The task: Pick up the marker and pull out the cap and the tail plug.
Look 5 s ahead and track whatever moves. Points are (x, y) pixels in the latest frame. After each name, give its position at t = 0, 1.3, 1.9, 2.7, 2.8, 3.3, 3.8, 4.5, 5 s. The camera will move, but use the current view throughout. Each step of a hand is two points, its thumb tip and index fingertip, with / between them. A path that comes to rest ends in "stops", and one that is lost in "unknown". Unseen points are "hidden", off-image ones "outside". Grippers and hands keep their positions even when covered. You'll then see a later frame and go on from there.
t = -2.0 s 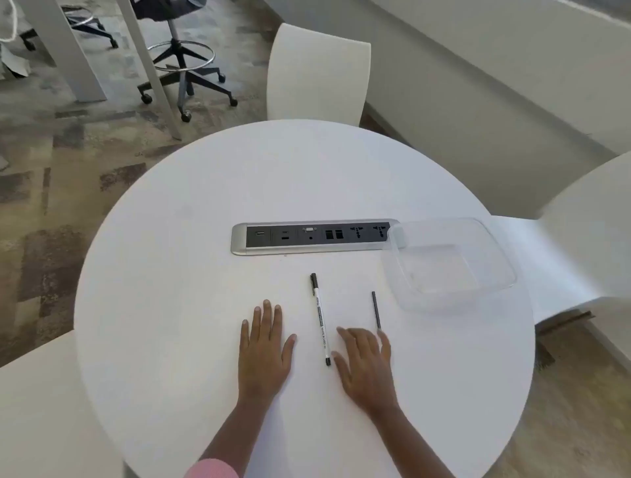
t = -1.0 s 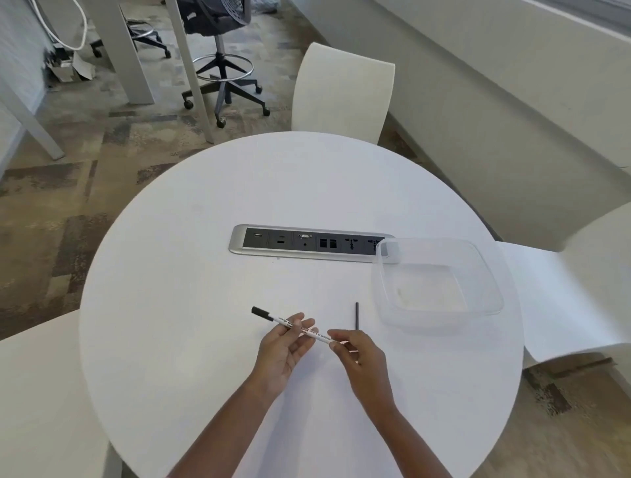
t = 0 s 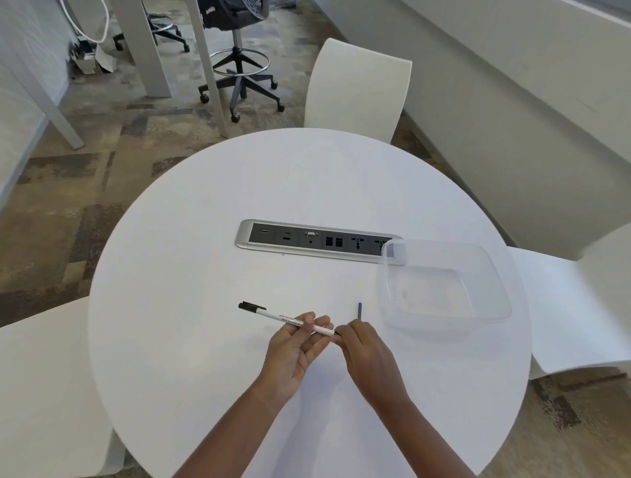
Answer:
short black tail plug: hidden (332, 338) hidden hidden hidden (342, 333) (343, 326) (349, 319) (350, 320)
left hand: (312, 317)/(318, 316) (309, 319)/(314, 319) (314, 324)/(316, 330) (316, 327)/(320, 333) (315, 325)/(319, 327) (304, 319)/(312, 314) (286, 316)/(290, 314) (287, 304)/(291, 303) (290, 304)/(293, 305)
right hand: (333, 340)/(339, 342) (329, 347)/(326, 329) (327, 341)/(325, 358) (329, 346)/(329, 364) (331, 339)/(326, 352) (344, 337)/(340, 331) (347, 325)/(344, 318) (349, 326)/(342, 317) (353, 323)/(342, 330)

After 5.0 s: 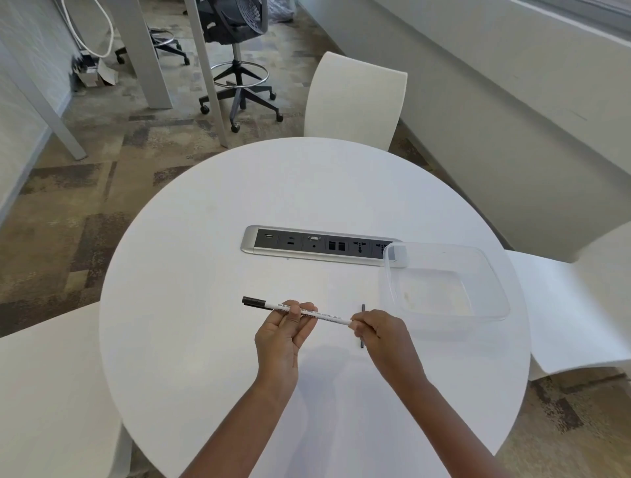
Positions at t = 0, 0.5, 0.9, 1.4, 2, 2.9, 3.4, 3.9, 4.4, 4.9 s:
white marker with black cap: (299, 311) (300, 312) (298, 312) (298, 315) (296, 316) (293, 320) (291, 325) (291, 319) stops
short black tail plug: (356, 318) (357, 319) (355, 320) (353, 323) (351, 326) (350, 329) stops
left hand: (298, 304)/(302, 305) (298, 305)/(302, 303) (296, 304)/(300, 305) (296, 309)/(301, 306) (291, 310)/(296, 308) (289, 313)/(293, 311) (288, 318)/(292, 317) (288, 312)/(293, 311) stops
right hand: (358, 322)/(348, 328) (362, 319)/(356, 318) (352, 325)/(350, 326) (361, 318)/(355, 319) (355, 330)/(350, 324) (351, 333)/(345, 325) (347, 333)/(342, 334) (350, 333)/(344, 332) (348, 323)/(342, 334) (352, 328)/(348, 334)

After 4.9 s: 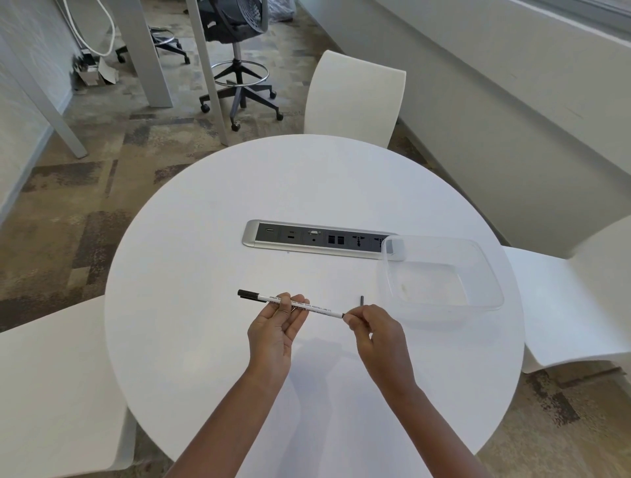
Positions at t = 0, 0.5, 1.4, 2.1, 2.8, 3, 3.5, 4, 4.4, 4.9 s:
white marker with black cap: (293, 304) (291, 306) (294, 306) (292, 305) (294, 305) (284, 304) (292, 301) (292, 298) (288, 295) (290, 289)
left hand: (288, 296)/(294, 296) (287, 298)/(292, 297) (290, 298)/(294, 297) (287, 298)/(292, 298) (290, 298)/(294, 297) (281, 296)/(286, 296) (290, 294)/(293, 293) (291, 291)/(295, 290) (318, 295)/(324, 288) (316, 290)/(321, 291)
right hand: (350, 315)/(347, 321) (348, 311)/(352, 327) (349, 302)/(361, 337) (344, 322)/(346, 327) (349, 302)/(355, 340) (335, 318)/(339, 325) (349, 305)/(355, 337) (341, 314)/(343, 333) (337, 307)/(336, 322) (340, 307)/(340, 315)

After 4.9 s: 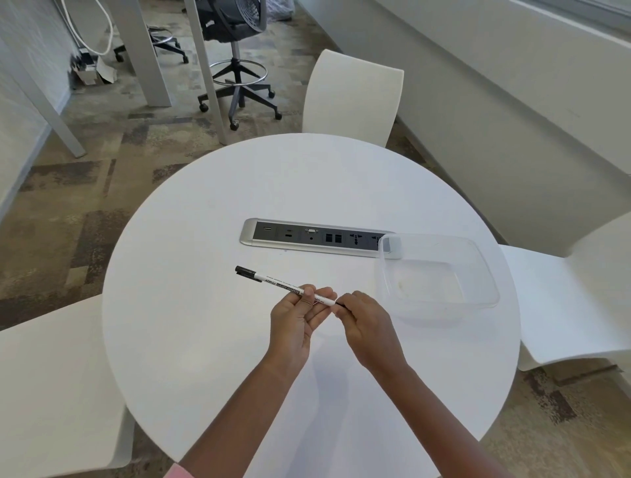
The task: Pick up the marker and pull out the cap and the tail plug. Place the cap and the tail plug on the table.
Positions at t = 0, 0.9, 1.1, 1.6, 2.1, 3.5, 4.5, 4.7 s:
white marker with black cap: (287, 287) (289, 282) (288, 285) (297, 286) (289, 284) (273, 295) (335, 298) (323, 303)
left hand: (313, 287)/(318, 289) (314, 285)/(320, 288) (312, 289)/(319, 292) (319, 294)/(325, 295) (310, 290)/(317, 291) (293, 297)/(298, 299) (297, 311)/(317, 319) (286, 306)/(320, 312)
right hand: (337, 304)/(337, 313) (335, 304)/(338, 308) (333, 305)/(332, 325) (339, 302)/(326, 324) (331, 304)/(336, 316) (346, 317)/(349, 314) (323, 295)/(322, 305) (311, 304)/(310, 309)

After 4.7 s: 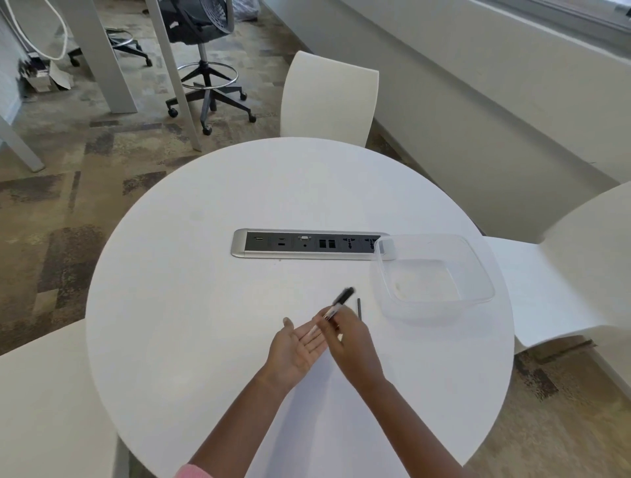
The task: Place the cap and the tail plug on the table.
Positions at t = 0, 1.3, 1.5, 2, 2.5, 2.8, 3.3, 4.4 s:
white marker with black cap: (329, 313) (334, 314) (346, 308) (341, 308) (342, 313) (361, 297) (338, 303) (306, 317)
thin blue ink cartridge: hidden hidden hidden hidden (317, 325) (321, 321) (328, 348) hidden
left hand: (288, 319)/(323, 322) (282, 307)/(327, 317) (282, 307)/(321, 312) (291, 331)/(278, 306) (289, 327)/(279, 332) (288, 328)/(279, 334) (284, 341)/(278, 327) (281, 338)/(276, 320)
right hand: (317, 316)/(316, 321) (320, 319)/(315, 328) (332, 309)/(324, 319) (331, 311)/(329, 311) (330, 314)/(328, 315) (346, 301)/(343, 304) (329, 310)/(332, 308) (303, 322)/(313, 317)

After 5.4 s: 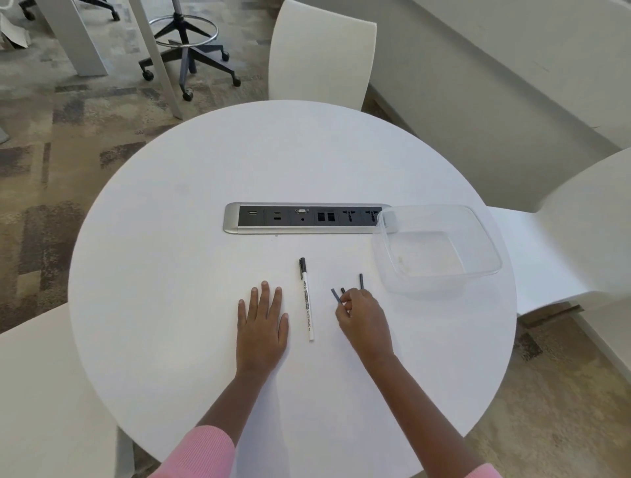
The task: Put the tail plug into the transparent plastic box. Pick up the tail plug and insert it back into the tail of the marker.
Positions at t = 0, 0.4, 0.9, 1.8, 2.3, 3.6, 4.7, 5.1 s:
white marker with black cap: (307, 300) (307, 300) (307, 300) (307, 300) (307, 300) (292, 294) (282, 295) (290, 301)
thin blue ink cartridge: (339, 300) (400, 249) (419, 241) (425, 257) stops
left hand: (283, 320)/(277, 304) (288, 310)/(279, 298) (292, 301)/(279, 290) (291, 301)/(280, 289) (283, 311)/(279, 296) (304, 300)/(310, 295) (290, 291)/(292, 291) (299, 293)/(298, 293)
right hand: (346, 303)/(345, 301) (404, 251)/(403, 248) (430, 238)/(424, 240) (432, 217)/(427, 218) (327, 299)/(323, 299) (317, 315)/(312, 314) (369, 298)/(361, 293) (351, 278)/(346, 274)

